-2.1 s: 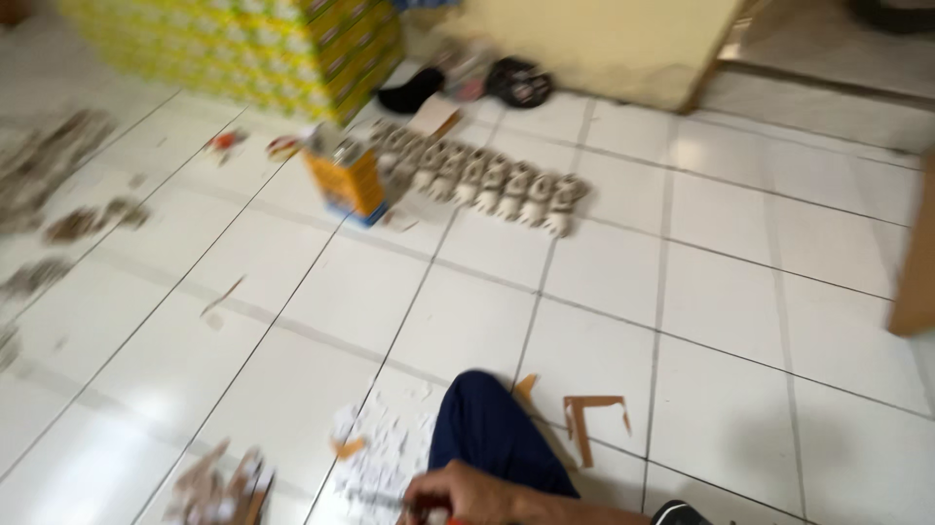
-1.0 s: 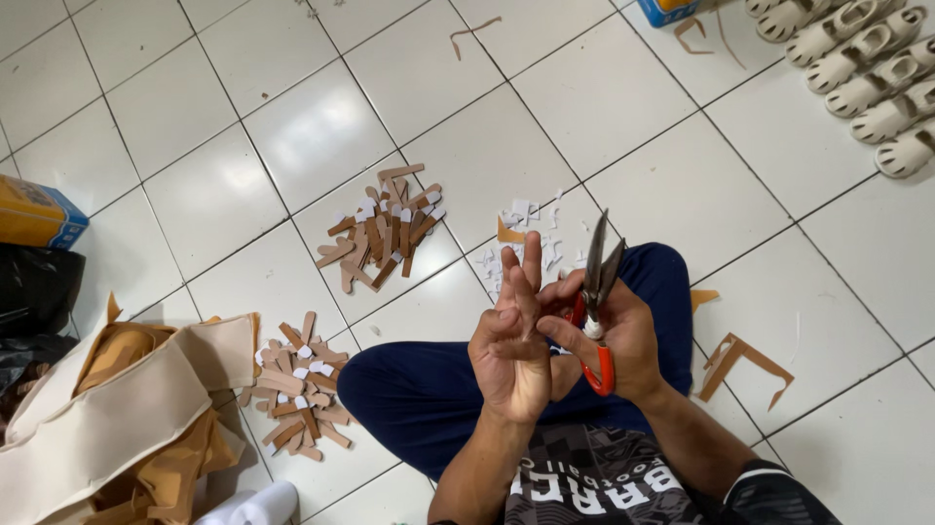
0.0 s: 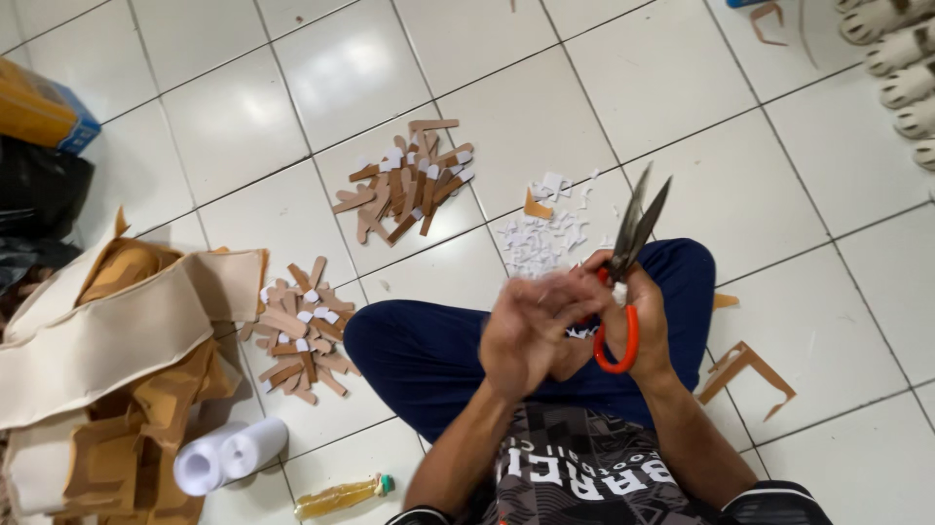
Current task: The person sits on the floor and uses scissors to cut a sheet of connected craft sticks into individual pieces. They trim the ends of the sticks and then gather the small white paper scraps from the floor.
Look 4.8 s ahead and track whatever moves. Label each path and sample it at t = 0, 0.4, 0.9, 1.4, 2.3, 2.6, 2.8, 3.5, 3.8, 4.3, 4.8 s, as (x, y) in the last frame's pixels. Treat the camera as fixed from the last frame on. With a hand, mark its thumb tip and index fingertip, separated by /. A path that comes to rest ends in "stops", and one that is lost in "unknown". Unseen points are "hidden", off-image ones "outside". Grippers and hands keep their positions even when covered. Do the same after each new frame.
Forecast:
red-handled scissors: (621, 280) (651, 335) (666, 375) (655, 389) (677, 352) (654, 360) (662, 352) (664, 371) (685, 386) (693, 374) (680, 349)
left hand: (545, 339)/(572, 309) (583, 381)/(580, 365) (575, 383)/(576, 353) (582, 396)/(578, 381) (605, 466)/(618, 447) (606, 460)/(613, 441) (603, 455)/(608, 435) (584, 382)/(591, 354) (585, 382)/(594, 349) (592, 383)/(602, 351) (574, 368)/(587, 352)
right hand: (588, 279)/(588, 271) (610, 351)/(619, 322) (613, 389)/(638, 360) (608, 395)/(628, 366) (623, 366)/(639, 343) (609, 374)/(624, 342) (618, 360)/(627, 340) (617, 385)/(634, 353) (622, 394)/(651, 364) (623, 385)/(656, 355) (619, 360)/(648, 331)

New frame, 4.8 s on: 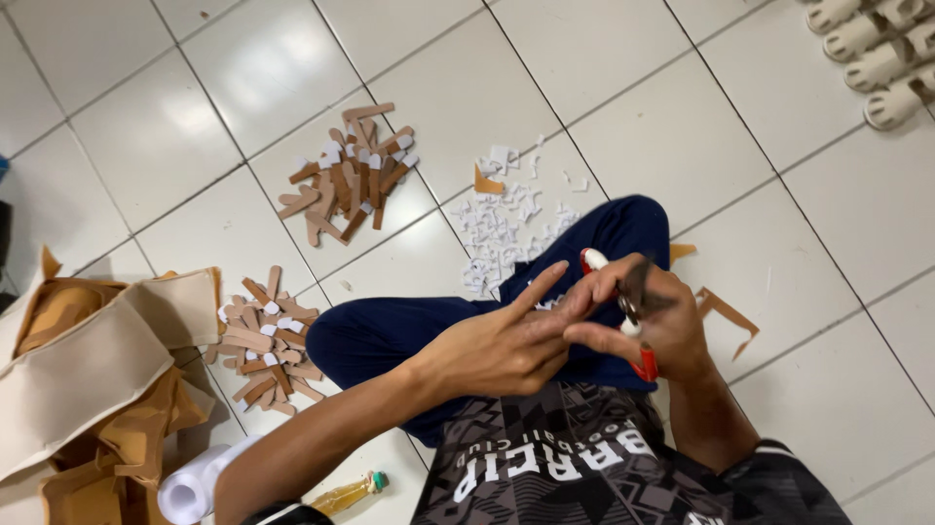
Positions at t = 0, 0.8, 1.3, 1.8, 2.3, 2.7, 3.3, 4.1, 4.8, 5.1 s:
red-handled scissors: (633, 309) (558, 247) (565, 248) (568, 247) (569, 247) (566, 244) (562, 244) (561, 241) (559, 239) (555, 236)
left hand: (537, 342)/(548, 323) (359, 221)/(314, 207) (339, 214)/(309, 216) (331, 209)/(331, 210) (335, 210)/(318, 207) (326, 186)/(322, 181) (332, 209)/(313, 194) (323, 187)/(318, 194) (351, 195)/(318, 193) (372, 208)/(339, 196)
right hand: (576, 329)/(599, 295) (548, 258)/(567, 245) (552, 251)/(570, 242) (556, 249)/(572, 242) (557, 248)/(572, 241) (556, 249)/(572, 239) (554, 250)/(569, 241) (554, 248)/(569, 237) (551, 245)/(565, 233) (548, 243)/(563, 232)

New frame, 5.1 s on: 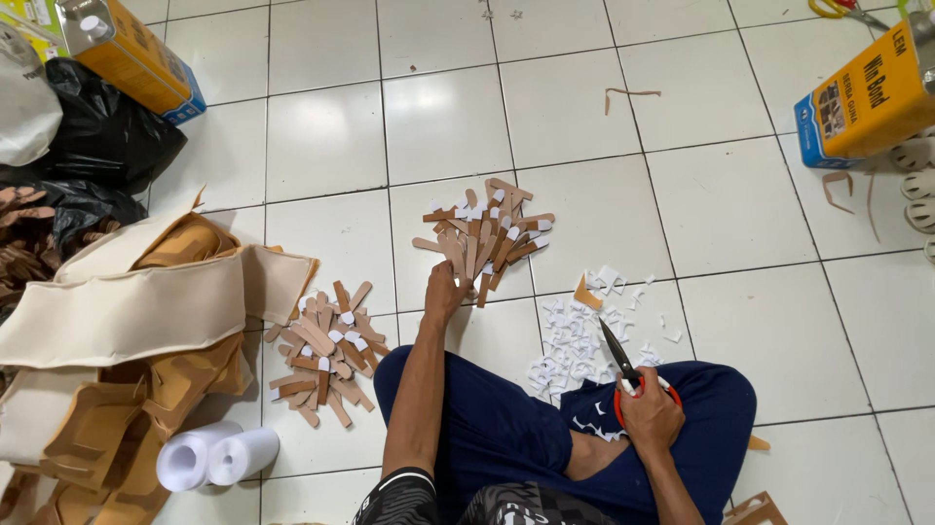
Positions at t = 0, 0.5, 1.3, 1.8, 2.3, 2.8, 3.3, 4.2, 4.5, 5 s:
left hand: (477, 275)/(453, 252) (482, 264)/(449, 233) (454, 272)/(444, 260) (473, 254)/(445, 226) (487, 299)/(455, 276) (480, 296)/(471, 289) (481, 276)/(462, 262) (440, 253)/(417, 243) (451, 225)/(439, 209) (476, 272)/(444, 255)

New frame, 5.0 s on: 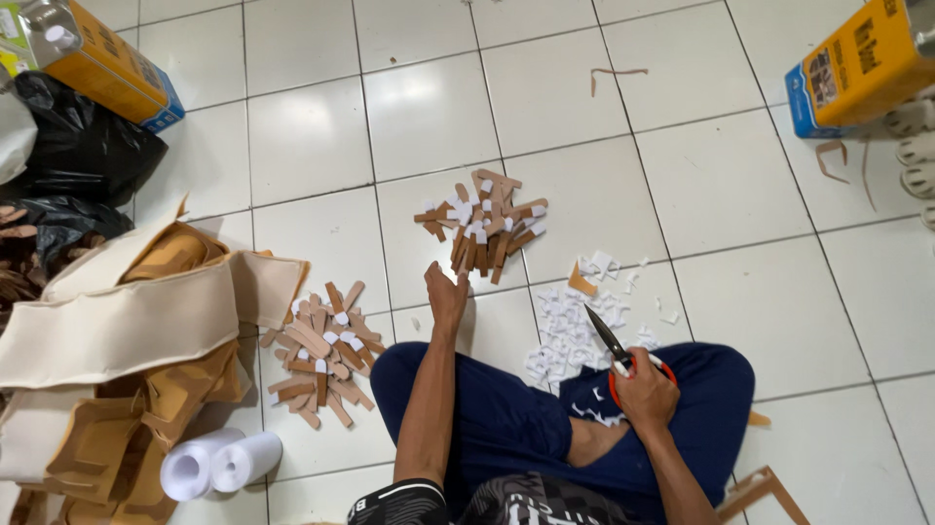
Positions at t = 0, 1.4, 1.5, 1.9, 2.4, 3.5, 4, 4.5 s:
red-handled scissors: (621, 356) (636, 377) (635, 382) (631, 381) (625, 377) (769, 496) hidden hidden
left hand: (468, 264)/(435, 248) (582, 397)/(581, 372) (587, 416)/(590, 382) (572, 382)/(581, 367) (564, 375)/(565, 363) (636, 359)/(629, 363) (571, 385)/(565, 373) (549, 387)/(546, 353)
right hand: (613, 358)/(628, 353) (613, 382)/(621, 377) (616, 388)/(625, 381) (610, 386)/(624, 384) (601, 383)/(621, 380) (753, 488)/(763, 473) (689, 485)/(697, 475) (696, 452)/(717, 446)

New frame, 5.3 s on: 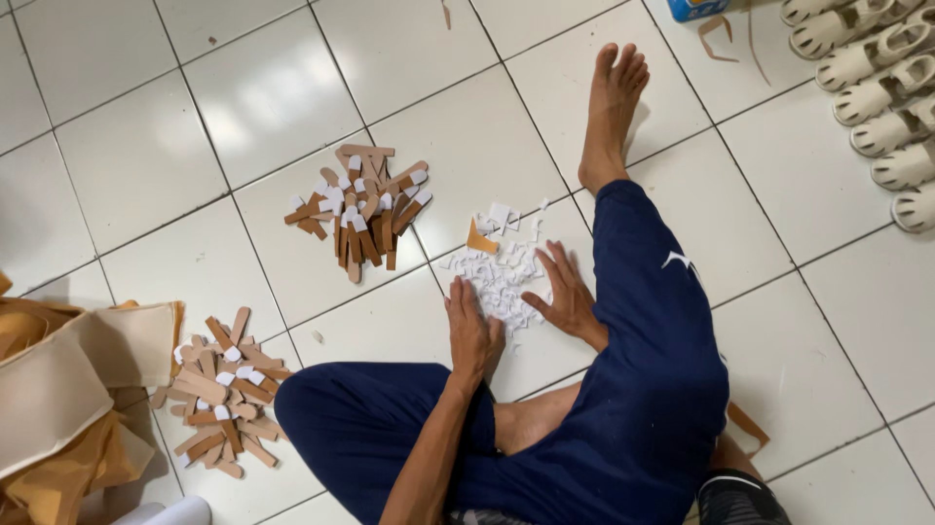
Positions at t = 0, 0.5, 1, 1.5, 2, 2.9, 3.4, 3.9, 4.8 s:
heap of white paper scraps: (503, 273) (518, 279) (517, 279) (514, 272) (502, 284) (508, 288) (522, 272) (532, 287) (501, 311)
left hand: (492, 315)/(463, 280) (512, 256)/(492, 217) (704, 265)/(707, 258) (528, 288)/(527, 277) (485, 344)/(479, 326) (484, 336)/(475, 315) (510, 262)/(492, 230) (534, 286)/(538, 267) (484, 321)/(480, 298)
right hand: (520, 294)/(539, 246) (523, 285)/(526, 244) (657, 304)/(664, 291) (782, 342)/(786, 329) (485, 345)/(522, 281) (513, 350)/(560, 293) (487, 323)/(544, 262) (495, 322)/(541, 265) (489, 344)/(500, 268)

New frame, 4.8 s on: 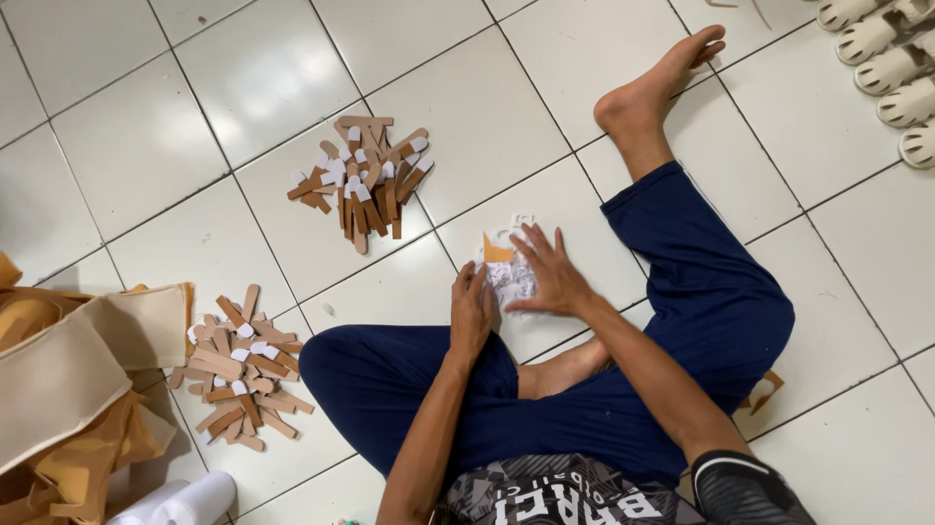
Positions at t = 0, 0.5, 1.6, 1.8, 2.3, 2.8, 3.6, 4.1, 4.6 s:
heap of white paper scraps: (508, 271) (504, 264) (501, 277) (496, 279) (499, 285) (560, 268) (519, 301) (511, 293) (509, 278)
left hand: (491, 287)/(487, 265) (487, 259)/(485, 237) (492, 295)/(481, 268) (483, 279)/(471, 249) (490, 288)/(486, 271) (493, 295)/(476, 263) (493, 304)/(492, 285) (502, 306)/(508, 286) (469, 293)/(463, 273)
right hand: (498, 306)/(505, 230) (485, 293)/(493, 244) (498, 328)/(497, 251) (490, 322)/(490, 251) (491, 273)/(487, 254) (535, 256)/(551, 255) (517, 337)/(517, 264) (507, 331)/(495, 267) (493, 313)/(506, 248)

